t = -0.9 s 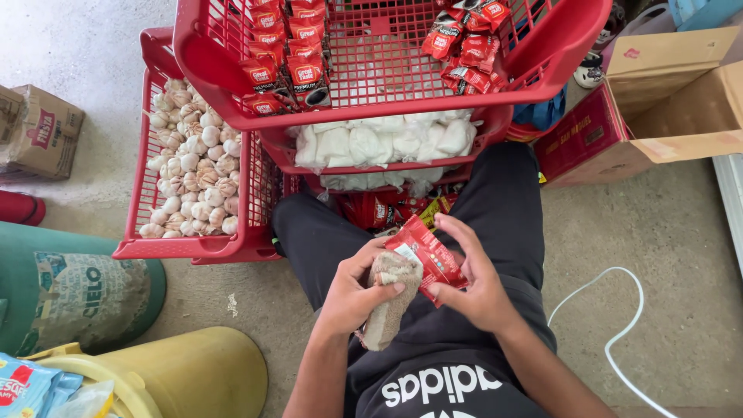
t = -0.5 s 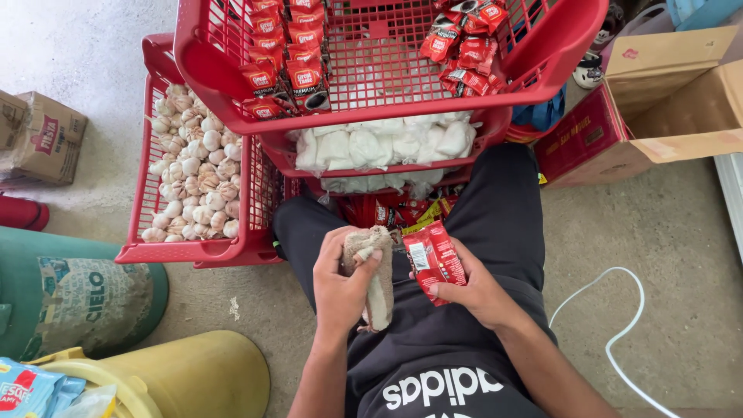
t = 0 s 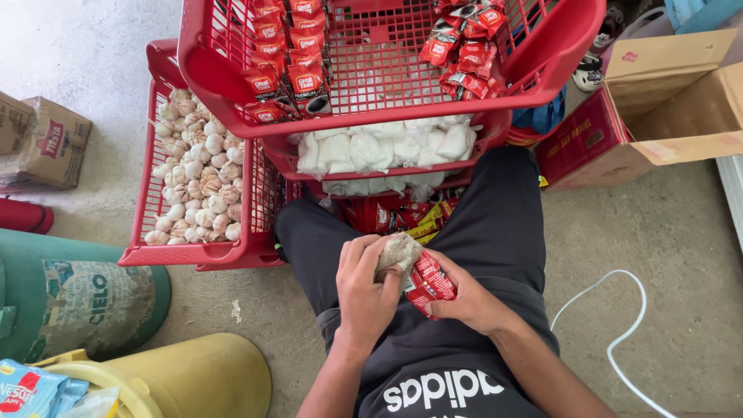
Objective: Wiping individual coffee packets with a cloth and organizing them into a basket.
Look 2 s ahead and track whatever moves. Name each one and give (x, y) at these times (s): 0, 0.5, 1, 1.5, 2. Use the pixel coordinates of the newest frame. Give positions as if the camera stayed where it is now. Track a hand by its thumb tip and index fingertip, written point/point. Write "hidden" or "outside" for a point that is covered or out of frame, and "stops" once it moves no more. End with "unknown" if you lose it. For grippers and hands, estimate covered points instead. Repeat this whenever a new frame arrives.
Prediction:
beige wiping cloth: (397, 259) (396, 254) (437, 305) (431, 302) (414, 266)
red coffee packet: (428, 281) (433, 283) (433, 254) (434, 249) (432, 266)
left hand: (393, 271)/(396, 238) (398, 266)/(393, 238) (454, 312)/(463, 287) (453, 310)/(459, 284) (414, 278)/(408, 254)
right hand: (429, 312)/(413, 254) (442, 270)/(414, 247) (456, 240)/(424, 234) (458, 239)/(421, 237) (444, 251)/(416, 242)

